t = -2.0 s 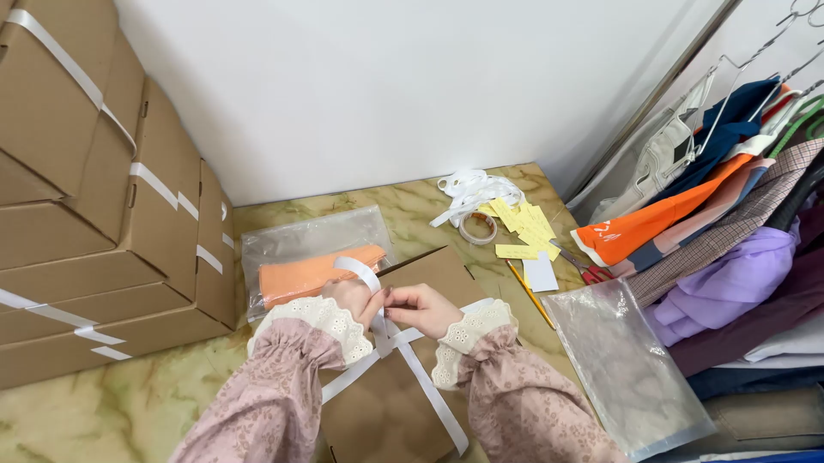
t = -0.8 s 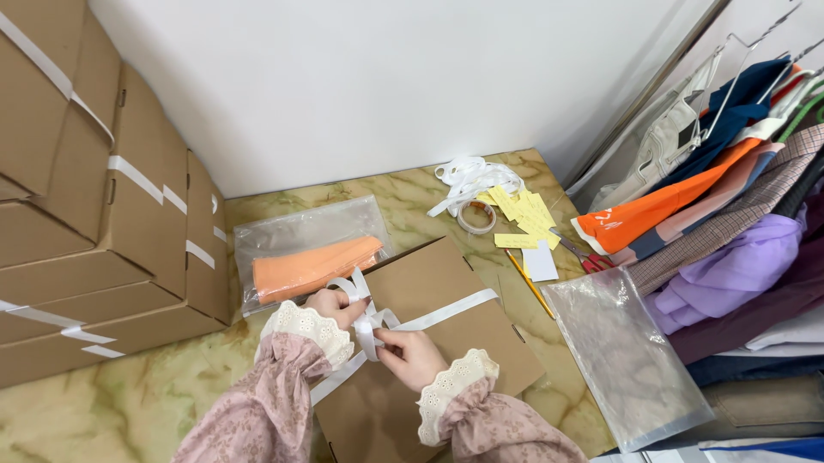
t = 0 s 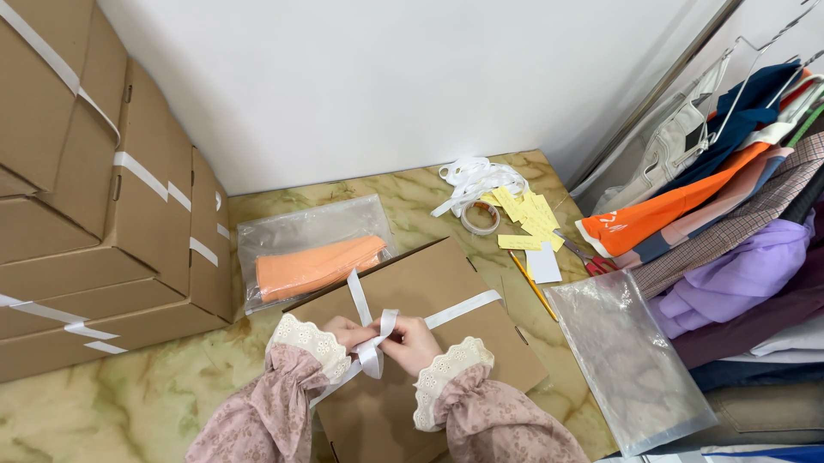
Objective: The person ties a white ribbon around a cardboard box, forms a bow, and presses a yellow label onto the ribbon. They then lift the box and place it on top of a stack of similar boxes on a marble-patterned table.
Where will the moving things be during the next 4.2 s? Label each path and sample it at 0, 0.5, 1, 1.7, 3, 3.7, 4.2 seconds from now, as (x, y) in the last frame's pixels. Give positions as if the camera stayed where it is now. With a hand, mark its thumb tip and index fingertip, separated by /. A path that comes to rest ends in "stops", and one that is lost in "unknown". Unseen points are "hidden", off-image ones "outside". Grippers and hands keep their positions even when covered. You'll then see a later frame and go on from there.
white ribbon: (377, 340) (393, 326) (406, 326) (406, 325) (400, 341) stops
left hand: (374, 336)/(363, 351) (368, 325)/(357, 341) (330, 323)/(322, 343) (294, 338)/(292, 358) (345, 292)/(335, 314) (341, 303)/(329, 278) (387, 344)/(401, 320)
right hand: (372, 340)/(365, 333) (424, 325)/(422, 328) (523, 316)/(520, 319) (575, 329)/(572, 328) (497, 314)/(507, 305) (390, 337)/(392, 338) (396, 337)/(396, 338)

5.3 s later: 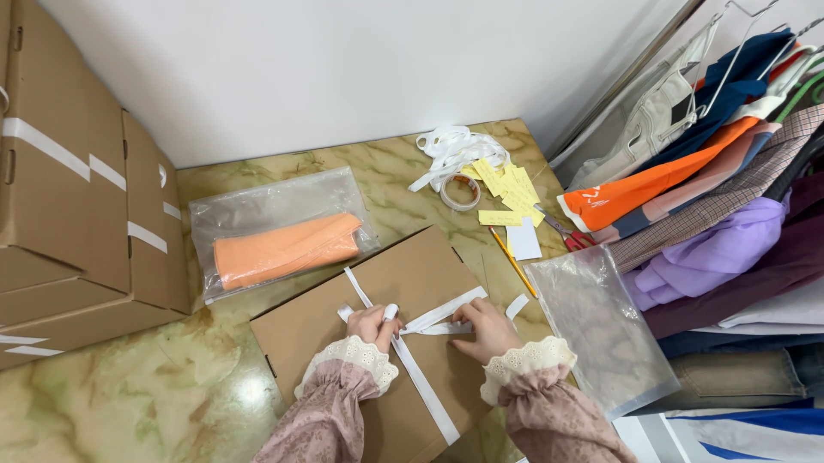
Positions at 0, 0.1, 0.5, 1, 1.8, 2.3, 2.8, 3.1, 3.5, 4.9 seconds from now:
left hand: (396, 315)/(394, 337) (398, 316)/(395, 338) (398, 317)/(395, 339) (403, 320)/(400, 342) (405, 331)/(408, 346) (406, 330)/(412, 339) (405, 327)/(416, 337) (405, 332)/(414, 340) (400, 328)/(413, 338) (379, 315)/(398, 319)
right hand: (455, 345)/(456, 323) (455, 342)/(457, 325) (450, 342)/(457, 339) (445, 343)/(444, 336) (408, 304)/(412, 308) (398, 292)/(393, 281) (387, 255)/(369, 244) (398, 246)/(388, 214) (406, 315)/(392, 311) (394, 330)/(400, 331)

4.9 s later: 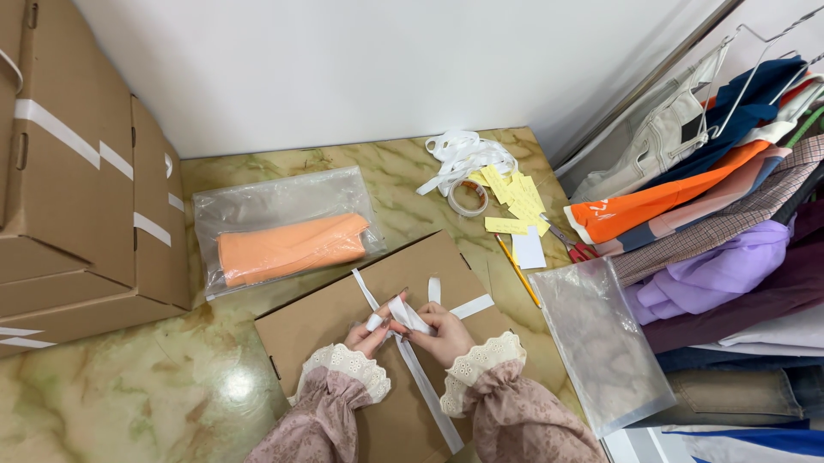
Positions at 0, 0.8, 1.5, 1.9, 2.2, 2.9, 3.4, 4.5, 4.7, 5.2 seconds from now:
left hand: (390, 319)/(408, 323) (400, 313)/(411, 313) (386, 330)/(389, 324) (393, 330)/(390, 329) (396, 341)/(385, 339) (387, 332)/(392, 341) (392, 341)/(389, 343) (377, 316)/(385, 332) (363, 319)/(363, 332) (352, 317)/(346, 330)
right hand: (402, 334)/(408, 335) (398, 329)/(400, 337) (405, 340)/(410, 322) (411, 321)/(412, 324) (407, 315)/(412, 324) (405, 320)/(406, 329) (406, 304)/(397, 298) (417, 340)/(420, 352) (429, 343)/(433, 351) (443, 342)/(447, 352)

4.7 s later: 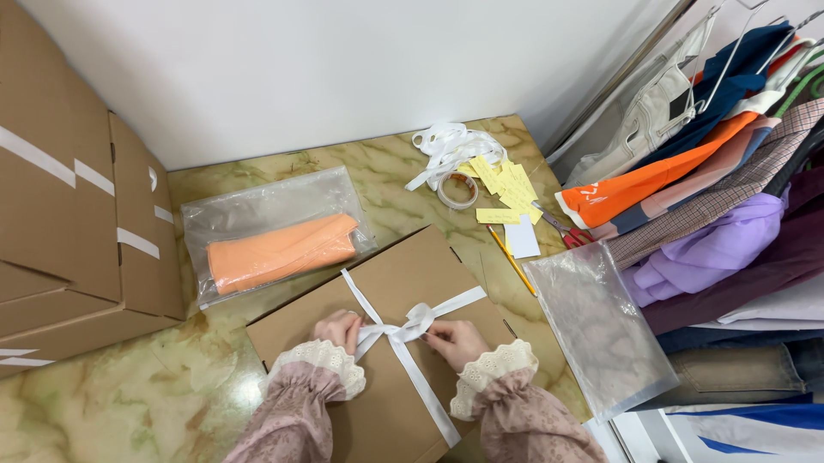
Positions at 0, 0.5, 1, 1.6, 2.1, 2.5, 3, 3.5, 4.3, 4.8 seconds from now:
left hand: (358, 321)/(359, 334) (348, 318)/(343, 332) (341, 336)/(331, 309) (389, 367)/(381, 336) (393, 366)/(391, 339) (393, 366)/(394, 340) (393, 366)/(394, 340) (398, 368)/(400, 338) (397, 357)/(399, 332) (420, 327)/(411, 301)
right hand: (425, 340)/(430, 348) (440, 339)/(444, 349) (440, 310)/(443, 304) (398, 311)/(397, 312) (380, 315)/(400, 315) (416, 286)/(423, 292) (424, 322)/(426, 320) (455, 323)/(470, 294) (459, 332)/(476, 295) (494, 313)/(487, 311)

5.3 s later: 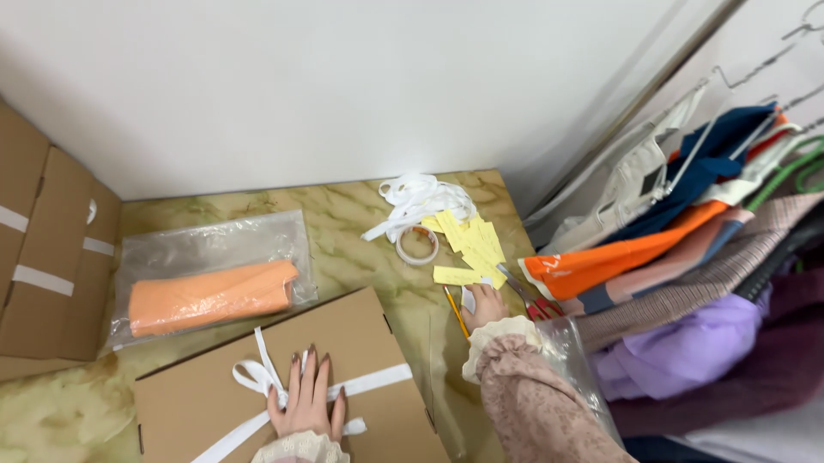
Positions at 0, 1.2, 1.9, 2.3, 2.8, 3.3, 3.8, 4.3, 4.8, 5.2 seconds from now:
yellow paper label: (456, 275) (491, 270) (373, 384) (367, 405) (366, 412) (423, 312) (443, 276) stops
yellow paper label: (484, 268) (484, 268) (484, 268) (484, 268) (484, 268) (484, 268) (484, 268) (479, 264) (467, 280) (466, 281)
small white paper card: (471, 296) (464, 313) stops
left hand: (342, 392)/(325, 356) (338, 389)/(325, 358) (357, 386)/(371, 386) (350, 407)/(358, 391) (350, 417)/(357, 398) (354, 394)/(349, 367) (365, 376)/(345, 341) stops
right hand: (466, 309)/(467, 288) (486, 268)/(484, 270) (401, 391)/(387, 381) (392, 409)/(377, 401) (390, 414)/(375, 407) (440, 327)/(431, 318) (448, 287)/(449, 266) (487, 277)/(498, 271) (485, 293)/(486, 287) (485, 295)/(483, 288)

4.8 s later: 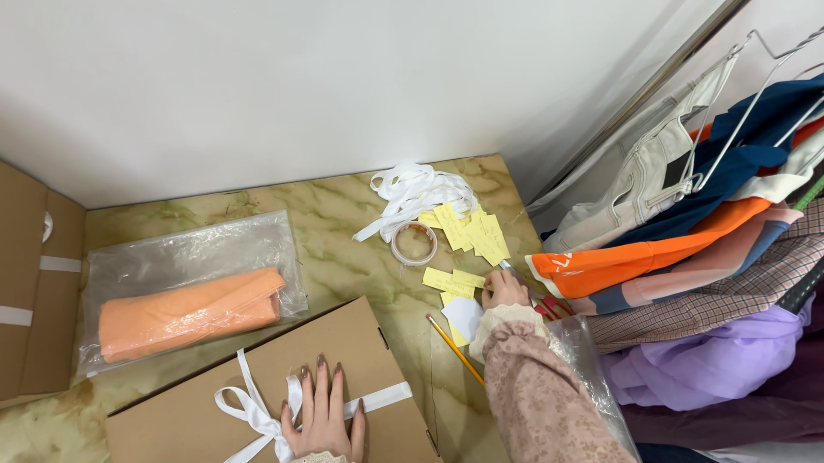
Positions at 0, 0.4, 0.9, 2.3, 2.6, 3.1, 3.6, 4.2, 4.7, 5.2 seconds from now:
yellow paper label: (469, 279) (467, 281) (453, 271) stops
yellow paper label: hidden hidden hidden (460, 258) (458, 256) (456, 248) (471, 250) (432, 315) (362, 390) (354, 410)
left hand: (357, 401)/(336, 366) (358, 404)/(338, 368) (357, 402)/(338, 368) (357, 401)/(337, 366) (357, 400)/(336, 367) (358, 399)/(337, 365) (357, 399)/(336, 366) (365, 414)/(348, 384) (351, 430)/(352, 442) (336, 417)/(329, 423)
right hand: (488, 293)/(488, 286) (488, 295)/(485, 287) (475, 270)/(472, 268) (481, 275)/(480, 267) (476, 273)/(473, 260) (474, 266)/(470, 257) (480, 260)/(477, 255) (452, 342)/(451, 331) (379, 426)/(372, 417) (361, 395)/(349, 388)

